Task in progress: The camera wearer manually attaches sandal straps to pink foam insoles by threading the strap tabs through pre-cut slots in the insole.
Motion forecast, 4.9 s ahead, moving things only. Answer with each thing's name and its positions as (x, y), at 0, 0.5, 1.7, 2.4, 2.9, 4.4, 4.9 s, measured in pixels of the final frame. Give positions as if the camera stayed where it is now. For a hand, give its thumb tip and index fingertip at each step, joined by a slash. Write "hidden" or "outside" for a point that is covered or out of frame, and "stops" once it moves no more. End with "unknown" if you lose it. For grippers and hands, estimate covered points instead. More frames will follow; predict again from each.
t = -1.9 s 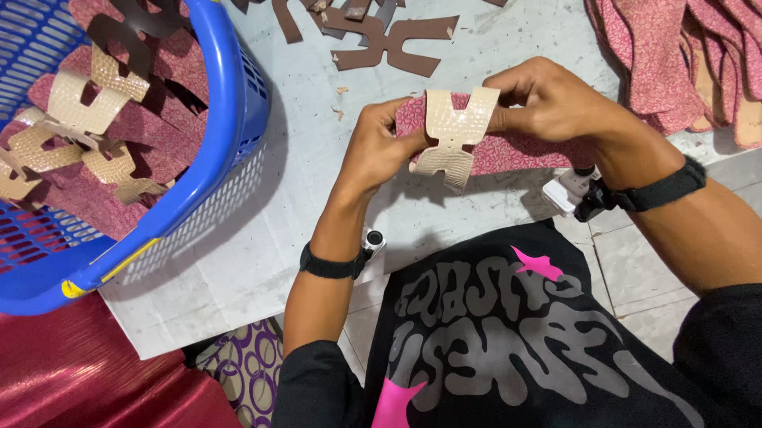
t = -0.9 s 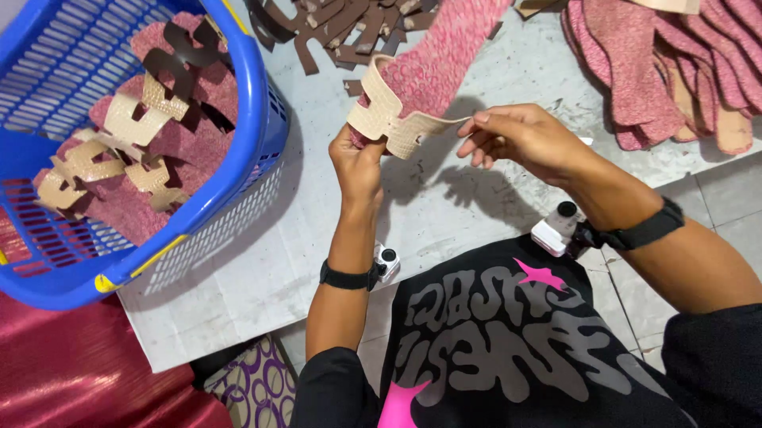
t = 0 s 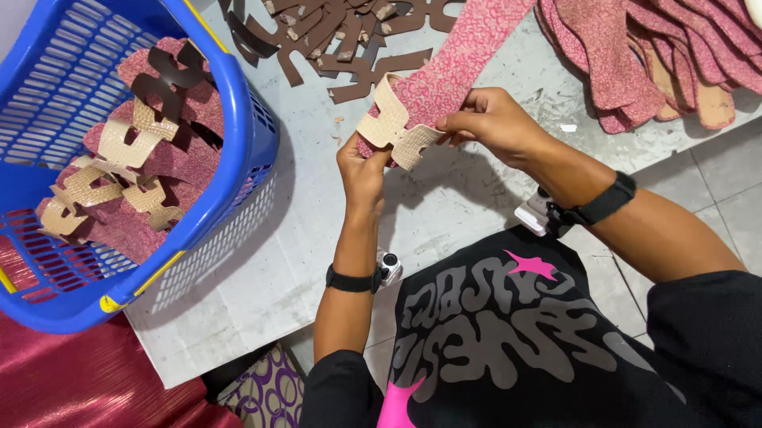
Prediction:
pink patterned insole: (450, 71) (458, 71) (467, 70) (469, 77) (438, 131) (417, 151) (407, 147)
beige textured H-shaped sandal strap: (396, 133) (397, 133) (415, 140) (442, 160) (458, 206) (446, 217) (441, 210)
left hand: (393, 139)/(387, 121) (391, 138)/(388, 120) (409, 146)/(407, 130) (420, 183)/(428, 149) (417, 166)/(440, 172) (434, 198)/(445, 180) (428, 189)/(435, 177)
right hand: (442, 122)/(437, 119) (442, 128)/(440, 123) (444, 128)/(438, 115) (464, 137)/(454, 125) (467, 178)/(457, 172) (448, 188)/(433, 180) (442, 176)/(439, 172)

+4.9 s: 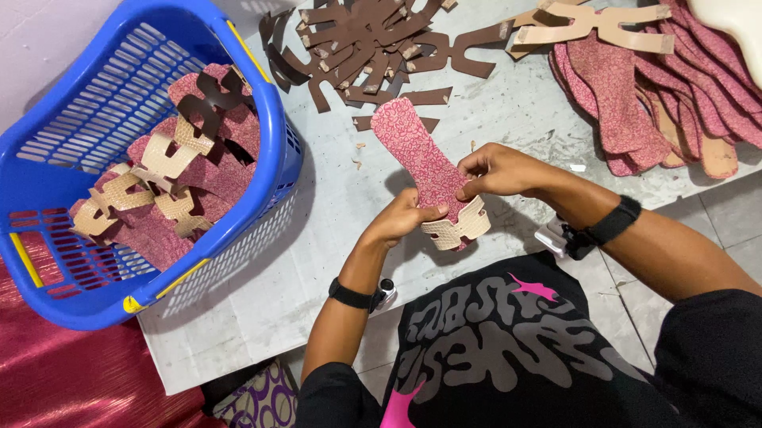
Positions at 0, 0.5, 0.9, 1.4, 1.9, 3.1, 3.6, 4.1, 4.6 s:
pink patterned insole: (429, 169) (414, 165) (389, 158) (400, 160) (402, 161) (446, 158) (443, 153) (438, 148) (434, 139)
beige textured H-shaped sandal strap: (458, 229) (454, 207) (440, 173) (458, 170) (458, 173) (464, 231) (466, 223) (461, 217) (453, 209)
left hand: (447, 209)/(454, 198) (434, 187)/(442, 183) (413, 165)/(426, 165) (428, 166)/(443, 163) (426, 166)/(441, 164) (456, 198)/(461, 200) (458, 190)/(467, 182) (453, 184)/(460, 176) (435, 179)/(441, 163)
right hand: (462, 197)/(459, 194) (468, 162)/(459, 160) (465, 180)/(455, 163) (476, 156)/(475, 160) (477, 157)/(477, 164) (471, 204)/(469, 194) (470, 194)/(464, 185) (467, 191)/(464, 185) (459, 180)/(452, 176)

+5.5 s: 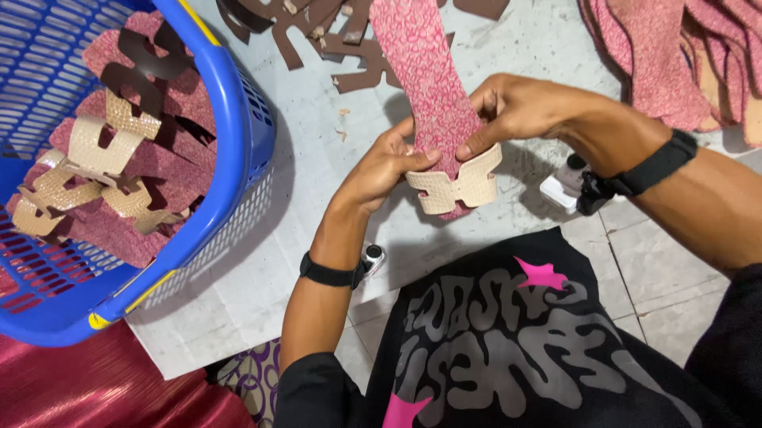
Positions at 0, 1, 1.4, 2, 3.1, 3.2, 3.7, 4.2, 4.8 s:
pink patterned insole: (436, 99) (437, 99) (434, 97) (434, 97) (413, 103) (424, 103) (487, 112) (521, 118) (504, 136)
beige textured H-shaped sandal strap: (456, 189) (451, 192) (448, 189) (454, 193) (493, 135) (507, 128) (567, 105) (611, 103) (593, 132)
left hand: (439, 153)/(444, 115) (436, 154)/(441, 117) (434, 147)/(441, 122) (436, 146)/(440, 112) (446, 128)/(428, 101) (456, 129)/(441, 107) (522, 124)/(510, 107) (575, 105)/(556, 84) (563, 124)/(547, 102)
right hand: (463, 157)/(455, 150) (459, 157)/(442, 143) (455, 155)/(439, 139) (462, 138)/(449, 140) (510, 115)/(513, 120) (525, 107)/(527, 113) (584, 95)/(568, 75) (621, 80)/(613, 81) (611, 97)/(614, 113)

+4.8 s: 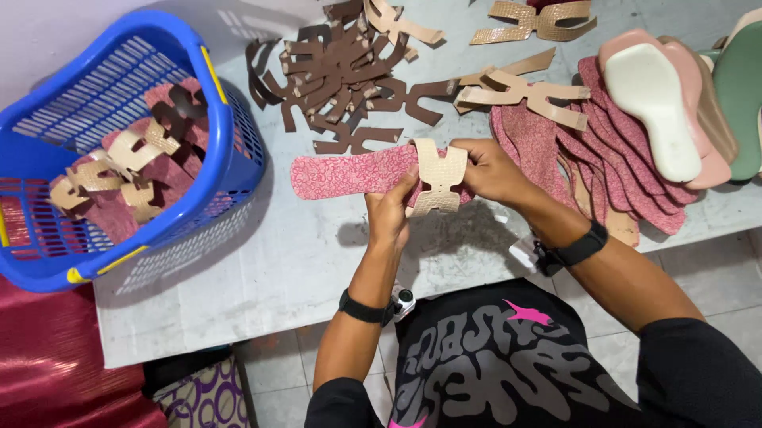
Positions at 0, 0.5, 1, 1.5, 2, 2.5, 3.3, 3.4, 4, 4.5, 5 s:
pink patterned insole: (379, 171) (305, 179) (285, 193) (283, 198) (276, 196) (274, 197) (294, 189) (301, 191) (318, 189) (322, 188) (325, 183)
beige textured H-shaped sandal strap: (439, 180) (366, 190) (335, 201) (333, 210) (331, 215) (329, 216) (352, 201) (362, 203) (369, 195) (371, 190) (373, 183)
left hand: (415, 169)/(410, 155) (339, 181)/(338, 167) (307, 194)/(308, 179) (305, 201)/(306, 188) (296, 204)/(299, 189) (294, 205)/(297, 192) (325, 196)/(322, 179) (331, 196)/(328, 178) (345, 187)/(346, 174) (346, 183)/(347, 170) (351, 179)/(350, 166)
right hand: (450, 157)/(454, 169) (371, 179)/(364, 178) (346, 192)/(339, 194) (341, 193)/(336, 198) (343, 203)/(334, 195) (341, 199)/(338, 201) (360, 189)/(358, 192) (369, 185)/(364, 188) (376, 183)/(376, 189) (376, 179)/(376, 181) (378, 170)/(375, 170)

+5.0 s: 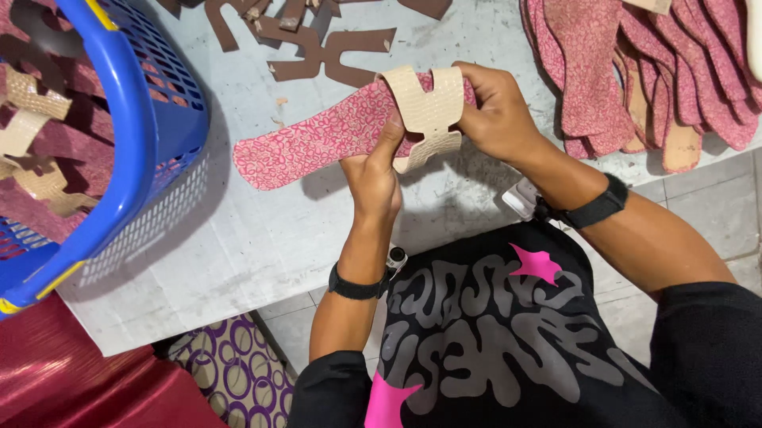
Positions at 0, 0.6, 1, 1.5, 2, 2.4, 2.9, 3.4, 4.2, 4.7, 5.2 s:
pink patterned insole: (355, 127) (363, 116) (366, 124) (365, 108) (367, 122) (369, 148) (376, 161) (380, 162) (358, 160) (367, 151) (375, 142)
beige textured H-shaped sandal strap: (431, 118) (441, 116) (447, 121) (449, 114) (447, 127) (453, 153) (456, 169) (460, 172) (445, 163) (449, 159) (459, 136)
left hand: (396, 116)/(388, 92) (410, 112)/(408, 90) (414, 108)/(404, 84) (417, 104)/(410, 83) (414, 113)/(402, 89) (420, 138)/(408, 118) (424, 159)/(416, 136) (419, 163)/(414, 145) (409, 154)/(394, 130) (411, 146)/(403, 123) (421, 140)/(408, 114)
right hand: (439, 96)/(432, 96) (452, 88)/(460, 95) (458, 88)/(456, 95) (455, 103)/(447, 106) (453, 107)/(450, 113) (455, 135)/(450, 138) (462, 151)/(456, 157) (461, 152)/(453, 158) (449, 146)/(442, 151) (452, 135)/(445, 136) (468, 115)/(468, 115)

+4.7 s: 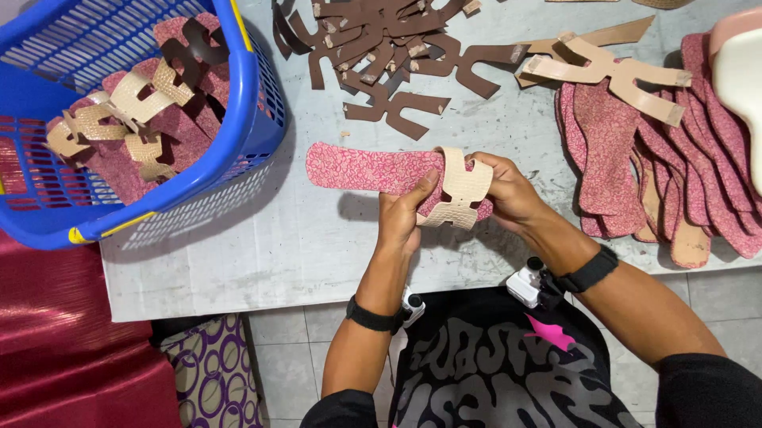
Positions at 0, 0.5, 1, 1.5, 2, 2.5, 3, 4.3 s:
pink patterned insole: (398, 174) (405, 169) (397, 168) (403, 169) (410, 177) (395, 177) (316, 173) (112, 140)
beige textured H-shaped sandal strap: (462, 193) (473, 177) (462, 175) (465, 176) (475, 186) (462, 188) (380, 187) (127, 103)
left hand: (433, 175)/(430, 158) (442, 172)/(436, 153) (433, 170)/(423, 151) (436, 171)/(426, 153) (446, 176)/(438, 158) (433, 174)/(424, 157) (345, 171)/(341, 159) (126, 146)/(128, 131)
right hand: (467, 175)/(462, 175) (483, 163)/(483, 164) (474, 164)/(468, 157) (475, 175)/(464, 164) (485, 174)/(484, 177) (472, 169)/(475, 174) (389, 178)/(389, 177) (124, 87)/(116, 78)

